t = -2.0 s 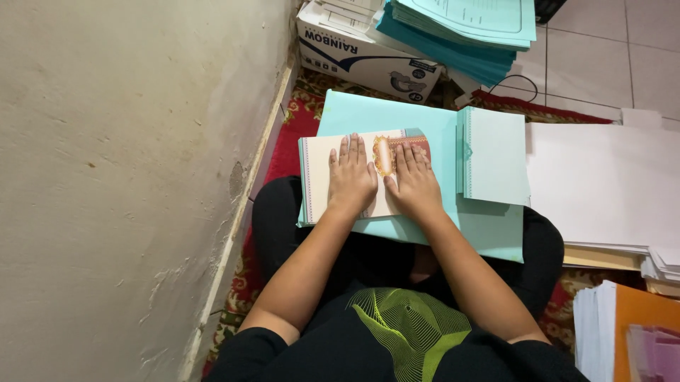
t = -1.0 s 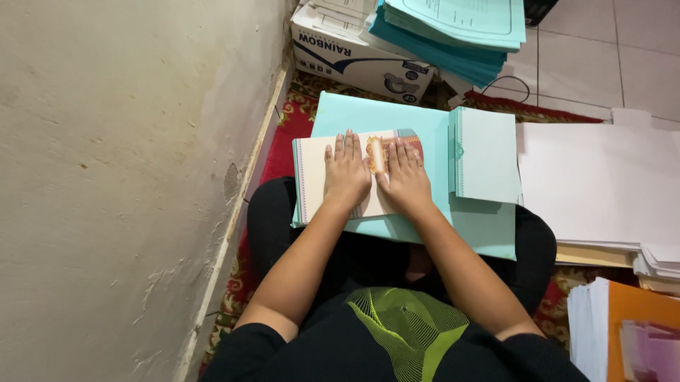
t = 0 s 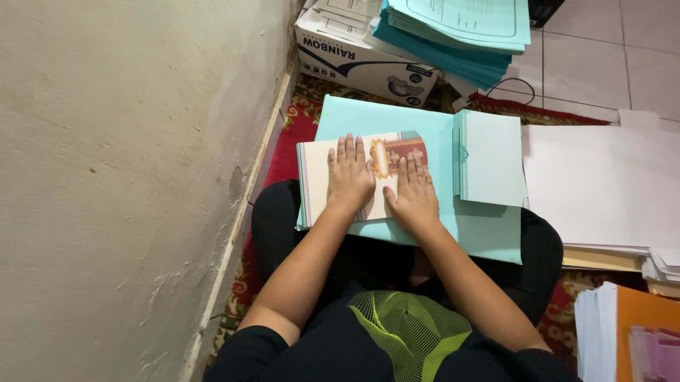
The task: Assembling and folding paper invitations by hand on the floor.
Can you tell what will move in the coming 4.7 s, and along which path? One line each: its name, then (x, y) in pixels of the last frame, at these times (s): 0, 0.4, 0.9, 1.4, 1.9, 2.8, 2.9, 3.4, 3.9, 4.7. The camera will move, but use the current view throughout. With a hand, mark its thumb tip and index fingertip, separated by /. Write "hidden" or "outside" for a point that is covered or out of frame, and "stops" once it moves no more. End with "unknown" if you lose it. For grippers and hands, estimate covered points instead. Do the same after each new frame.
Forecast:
cream and teal invitation card: (492, 157) (492, 157) (492, 157) (492, 157) (492, 157) (492, 157) (492, 157) (490, 158) (476, 156) (368, 185)
left hand: (370, 163)/(359, 141) (370, 164)/(359, 141) (374, 170)/(363, 148) (379, 179)/(370, 156) (374, 157)/(363, 138) (374, 213)/(376, 188) (374, 214)/(376, 187) (375, 212)/(375, 188) (349, 191)/(343, 160) (327, 183)/(306, 166)
right hand: (385, 189)/(402, 162) (379, 159)/(396, 136) (382, 180)/(398, 152) (382, 181)/(398, 151) (378, 159)/(393, 134) (389, 180)/(395, 154) (396, 184)/(398, 164) (455, 185)/(478, 175) (523, 180)/(508, 178) (396, 206)/(435, 162)

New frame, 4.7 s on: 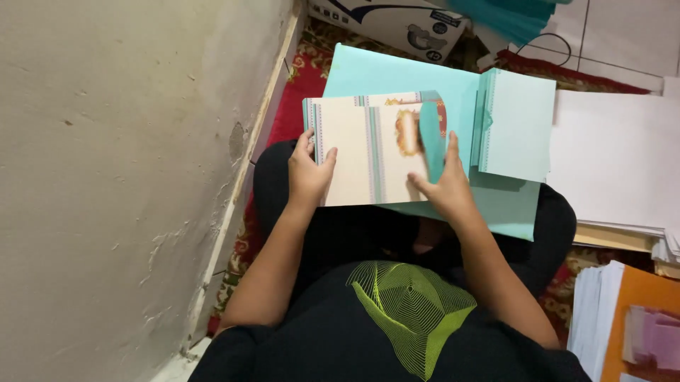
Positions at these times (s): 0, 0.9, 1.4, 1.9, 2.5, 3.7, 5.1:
left hand: (334, 150)/(312, 130) (322, 141)/(303, 123) (321, 143)/(300, 123) (375, 152)/(363, 130) (378, 155)/(371, 129) (379, 154)/(368, 128) (389, 160)/(368, 127)
right hand: (408, 179)/(454, 133) (434, 162)/(445, 134) (433, 164)/(445, 133) (431, 167)/(445, 133) (406, 145)/(407, 121) (395, 163)/(409, 129) (395, 138)/(411, 109)

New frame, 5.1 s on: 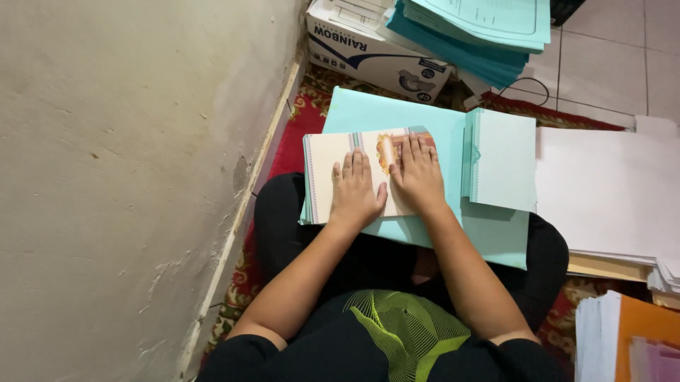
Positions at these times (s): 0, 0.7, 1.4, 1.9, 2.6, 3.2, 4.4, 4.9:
left hand: (385, 186)/(364, 156) (385, 175)/(367, 150) (382, 164)/(369, 139) (381, 163)/(367, 138) (379, 160)/(365, 136) (381, 182)/(373, 156) (307, 171)/(299, 169) (311, 168)/(305, 162)
right hand: (390, 166)/(404, 139) (388, 169)/(396, 142) (388, 176)/(400, 148) (389, 179)/(401, 150) (396, 175)/(405, 149) (398, 179)/(407, 152) (396, 188)/(415, 160) (431, 164)/(433, 151)

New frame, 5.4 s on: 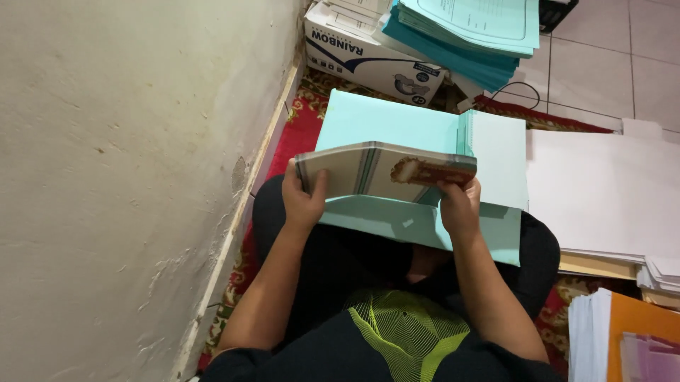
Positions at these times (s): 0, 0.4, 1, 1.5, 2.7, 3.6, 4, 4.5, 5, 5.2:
stack of cream and teal invitations: (380, 174) (379, 170) (363, 175) (361, 176) (361, 176) (361, 176) (361, 176) (361, 176) hidden hidden
cream and teal invitation card: (497, 159) (497, 159) (497, 159) (497, 159) (497, 159) (497, 159) (495, 164) (479, 135) (361, 172) (357, 174)
left hand: (323, 173)/(314, 170) (328, 175)/(319, 173) (330, 170)/(312, 141) (366, 180)/(366, 156) (368, 166)/(358, 142) (367, 165)/(358, 141) (365, 166)/(359, 143) (362, 163)/(368, 160) (320, 181)/(301, 153) (317, 192)/(303, 164)
right hand: (437, 181)/(442, 170) (424, 174)/(423, 169) (402, 176)/(406, 168) (417, 184)/(429, 155) (374, 162)/(390, 140) (388, 188)/(392, 173) (453, 185)/(477, 171) (530, 165)/(522, 171) (411, 189)/(419, 167) (404, 191)/(412, 172)

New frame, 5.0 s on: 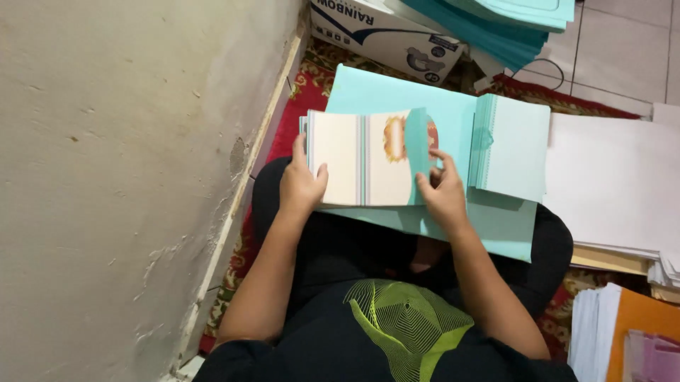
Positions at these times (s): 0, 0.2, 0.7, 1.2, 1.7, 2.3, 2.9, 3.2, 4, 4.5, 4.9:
left hand: (323, 167)/(303, 136) (320, 179)/(305, 148) (328, 171)/(309, 149) (329, 169)/(309, 147) (342, 168)/(347, 149) (363, 166)/(360, 141) (383, 164)/(362, 140) (387, 165)/(369, 136) stops
right hand: (420, 178)/(430, 154) (413, 180)/(422, 158) (412, 176)/(418, 158) (408, 177)/(416, 159) (408, 177)/(417, 158) (435, 195)/(442, 155) (386, 178)/(396, 164) (387, 158)/(399, 131) (387, 157)/(399, 130) (386, 146)/(400, 120) (389, 171)/(402, 142)

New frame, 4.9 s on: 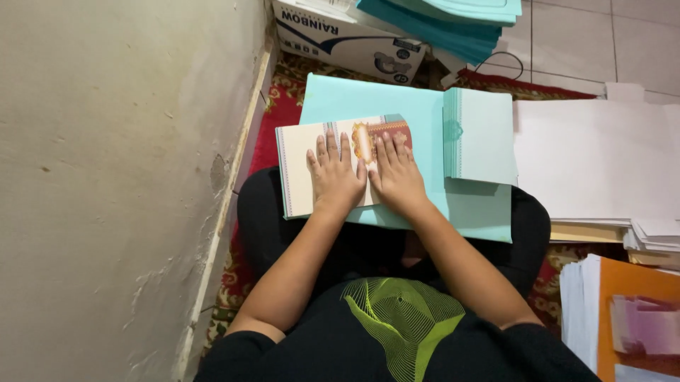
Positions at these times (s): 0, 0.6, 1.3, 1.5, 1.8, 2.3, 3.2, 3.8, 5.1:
left hand: (363, 164)/(344, 138) (358, 149)/(350, 129) (356, 146)/(341, 125) (356, 147)/(342, 125) (366, 177)/(355, 150) (356, 141)/(341, 119) (363, 175)/(352, 148) stops
right hand: (370, 170)/(379, 141) (367, 152)/(378, 124) (363, 144)/(375, 116) (366, 161)/(377, 133) (369, 166)/(379, 137) (370, 166)/(380, 138) (368, 173)/(378, 143) (454, 159)/(476, 138) (450, 174)/(463, 163)

